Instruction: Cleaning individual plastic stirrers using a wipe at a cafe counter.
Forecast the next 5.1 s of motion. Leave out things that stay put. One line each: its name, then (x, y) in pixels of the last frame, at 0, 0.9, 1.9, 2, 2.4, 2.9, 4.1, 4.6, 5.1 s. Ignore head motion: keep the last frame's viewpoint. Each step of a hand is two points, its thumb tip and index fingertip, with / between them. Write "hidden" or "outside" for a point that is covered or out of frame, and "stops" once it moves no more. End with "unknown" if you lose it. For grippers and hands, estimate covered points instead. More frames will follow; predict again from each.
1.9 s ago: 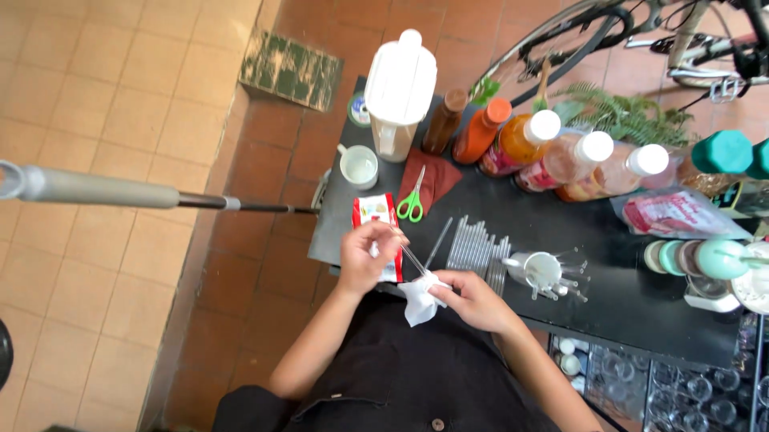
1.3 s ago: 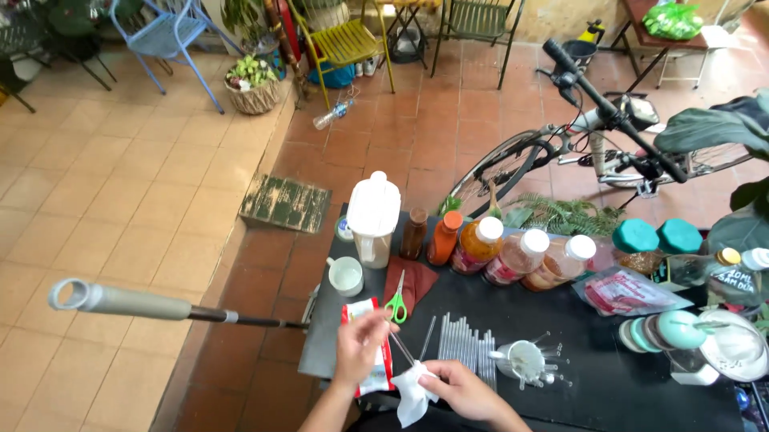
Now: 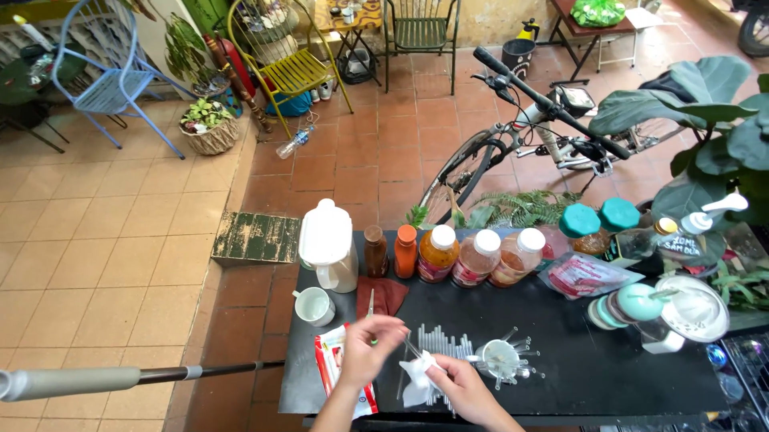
white wet wipe: (417, 378) (421, 366) (471, 314) (466, 316) (453, 321) (455, 320) (425, 365) (409, 382) (383, 385)
clear plastic stirrer: (412, 348) (415, 346) (449, 340) (445, 338) (448, 336) (449, 342) (421, 333) (402, 352) (373, 353)
left hand: (398, 331)/(397, 321) (412, 348)/(415, 335) (423, 358)/(429, 347) (421, 355)/(426, 343) (422, 353)/(430, 342) (435, 361)/(437, 348) (401, 336)/(407, 329) (387, 330)/(389, 320) (361, 338)/(359, 331)
right hand: (426, 370)/(416, 372) (427, 362)/(418, 363) (486, 323)/(480, 314) (482, 322)/(473, 317) (463, 332)/(455, 320) (464, 330)/(455, 321) (433, 361)/(428, 360) (414, 381)/(406, 382) (389, 377)/(385, 383)

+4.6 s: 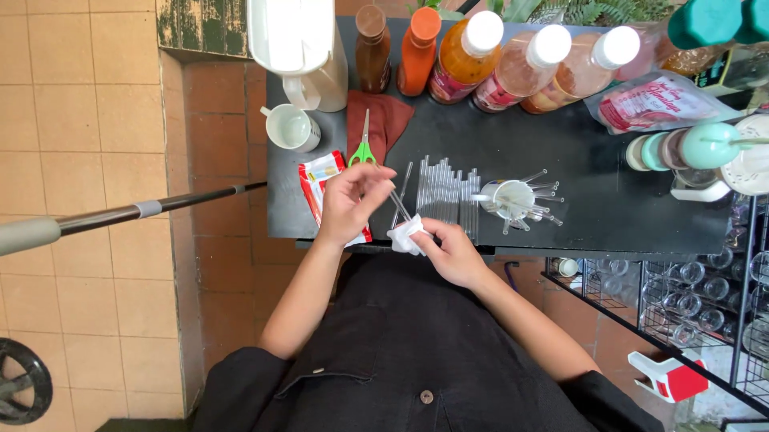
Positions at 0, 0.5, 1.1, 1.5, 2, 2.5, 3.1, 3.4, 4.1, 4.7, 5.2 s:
white wet wipe: (406, 235) (376, 235) (348, 229) (373, 226) (407, 243) (421, 236) (412, 227) (426, 247) (424, 232) (474, 235) (489, 233)
clear plastic stirrer: (400, 206) (364, 204) (334, 207) (381, 207) (397, 207) (402, 205) (410, 206) (398, 204) (388, 189) (391, 171) (394, 174)
left hand: (383, 183)/(386, 170) (349, 190)/(346, 179) (318, 199)/(322, 189) (371, 208)/(377, 200) (379, 187)/(378, 180) (378, 186)/(375, 177) (406, 202)/(404, 193) (371, 181)/(369, 174) (363, 168)/(359, 161) (401, 201)/(399, 201) (401, 211)/(401, 209)
right hand: (412, 236)/(402, 233) (383, 228)/(379, 232) (355, 225)/(348, 220) (378, 224)/(371, 222) (417, 236)/(401, 233) (429, 230)/(417, 228) (423, 224)/(410, 218) (425, 233)/(419, 239) (429, 227)/(421, 223) (489, 232)/(473, 224) (504, 231)/(488, 224)

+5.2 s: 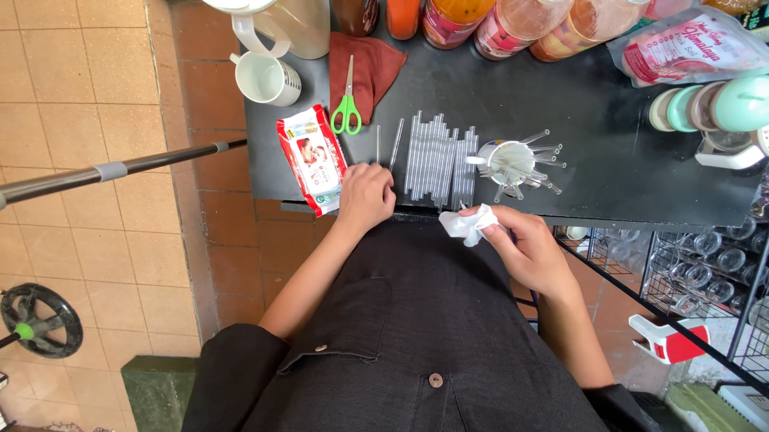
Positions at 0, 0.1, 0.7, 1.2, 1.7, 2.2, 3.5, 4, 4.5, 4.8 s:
white wet wipe: (469, 224) (470, 224) (539, 229) (650, 214) (577, 195) (455, 191) (354, 218) (360, 207) (362, 222) (361, 216)
clear plastic stirrer: hidden hidden hidden (537, 201) (530, 182) (406, 226) (341, 186) (354, 186) (343, 186) (354, 191)
left hand: (387, 192)/(386, 190) (391, 178)/(387, 168) (433, 166)/(433, 145) (523, 210)/(533, 200) (503, 180)/(507, 188) (419, 199)/(427, 202) (323, 185)/(348, 181) (350, 191)/(357, 176) (322, 170)/(329, 152) (338, 183)/(343, 171)
right hand: (484, 223)/(468, 214) (487, 226)/(471, 215) (558, 238)/(544, 223) (677, 227)/(677, 206) (616, 214)/(567, 185) (477, 202)/(472, 210) (356, 208)/(349, 213) (362, 204)/(354, 201) (360, 217)/(349, 211) (363, 207)/(349, 198)

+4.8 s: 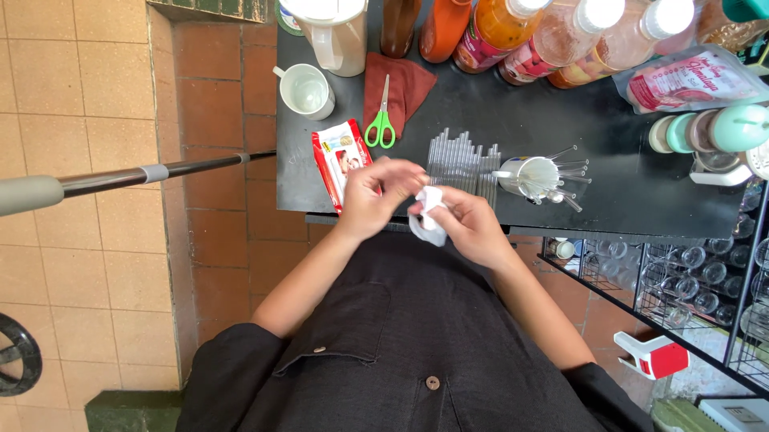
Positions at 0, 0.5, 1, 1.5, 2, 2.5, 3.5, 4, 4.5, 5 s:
white wet wipe: (429, 214) (427, 220) (426, 208) (437, 219) (444, 191) (496, 169) (507, 158) (485, 174) (501, 164) (499, 160)
clear plastic stirrer: (425, 188) (405, 181) (444, 204) (410, 181) (426, 182) (458, 190) (468, 186) (499, 164) (471, 185) (481, 173)
left hand: (412, 179)/(417, 168) (380, 157)/(382, 146) (412, 179)/(413, 169) (384, 158)/(384, 145) (430, 178)/(433, 152) (437, 203)/(443, 198) stops
right hand: (433, 205)/(416, 196) (431, 216)/(411, 205) (431, 209)/(416, 193) (437, 213)/(419, 218) (447, 189)/(436, 174) (507, 167)/(503, 153) (515, 158)/(514, 143) (488, 171)/(468, 165) (498, 166)/(492, 149) (491, 168)/(475, 155)

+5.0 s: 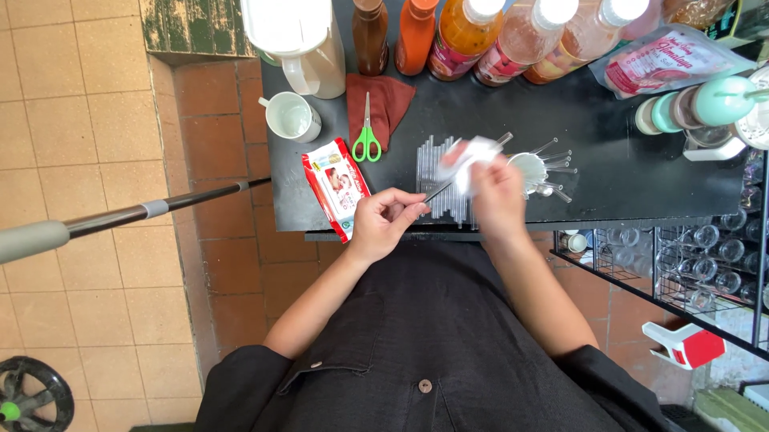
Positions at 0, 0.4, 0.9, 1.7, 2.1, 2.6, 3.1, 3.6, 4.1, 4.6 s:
white wet wipe: (472, 161) (478, 160) (500, 151) (504, 150) (453, 190) (446, 230) (573, 232) (628, 227) (628, 206) (493, 190)
clear plastic stirrer: (457, 175) (455, 177) (458, 182) (459, 182) (471, 139) (396, 158) (417, 159) hidden hidden hidden
clear plastic stirrer: hidden hidden hidden hidden hidden hidden hidden (565, 165) (571, 157) (473, 178)
left hand: (420, 207)/(423, 199) (419, 204)/(422, 198) (424, 207)/(424, 196) (425, 210)/(426, 200) (416, 198)/(420, 195) (393, 133)/(400, 132) (425, 163)/(412, 145) (557, 178)/(567, 160) (547, 156)/(553, 143) (470, 190)/(474, 178)
right hand: (465, 169)/(449, 158) (475, 163)/(469, 149) (502, 154)/(493, 141) (508, 152)/(500, 141) (448, 191)/(437, 179) (444, 230)/(433, 228) (577, 230)/(590, 227) (642, 210)/(657, 212) (667, 198)/(642, 196) (551, 185)/(507, 178)

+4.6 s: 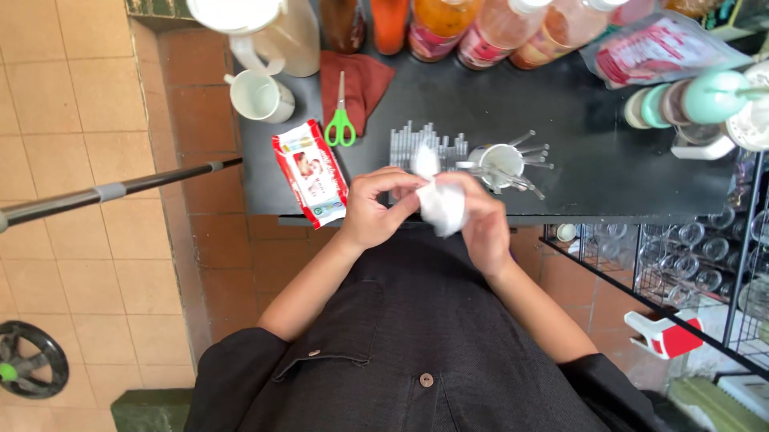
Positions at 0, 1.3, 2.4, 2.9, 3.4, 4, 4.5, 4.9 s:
white wet wipe: (440, 199) (380, 232) (372, 233) (381, 226) (381, 227) (375, 224) (380, 240) (374, 225)
clear plastic stirrer: (423, 184) (371, 201) (346, 186) (339, 177) (365, 185) (376, 190) (354, 186) (372, 192)
left hand: (420, 196)/(424, 183) (360, 194)/(359, 182) (315, 171)/(311, 154) (295, 156)/(289, 136) (347, 179)/(343, 162) (371, 190)/(371, 172) (328, 173)/(327, 153) (365, 196)/(362, 181)
right hand: (497, 197)/(456, 186) (383, 214)/(369, 211) (378, 213)/(366, 212) (379, 211)/(368, 204) (383, 206)/(370, 201) (380, 208)/(367, 205) (380, 215)/(365, 216) (379, 210)/(368, 204)

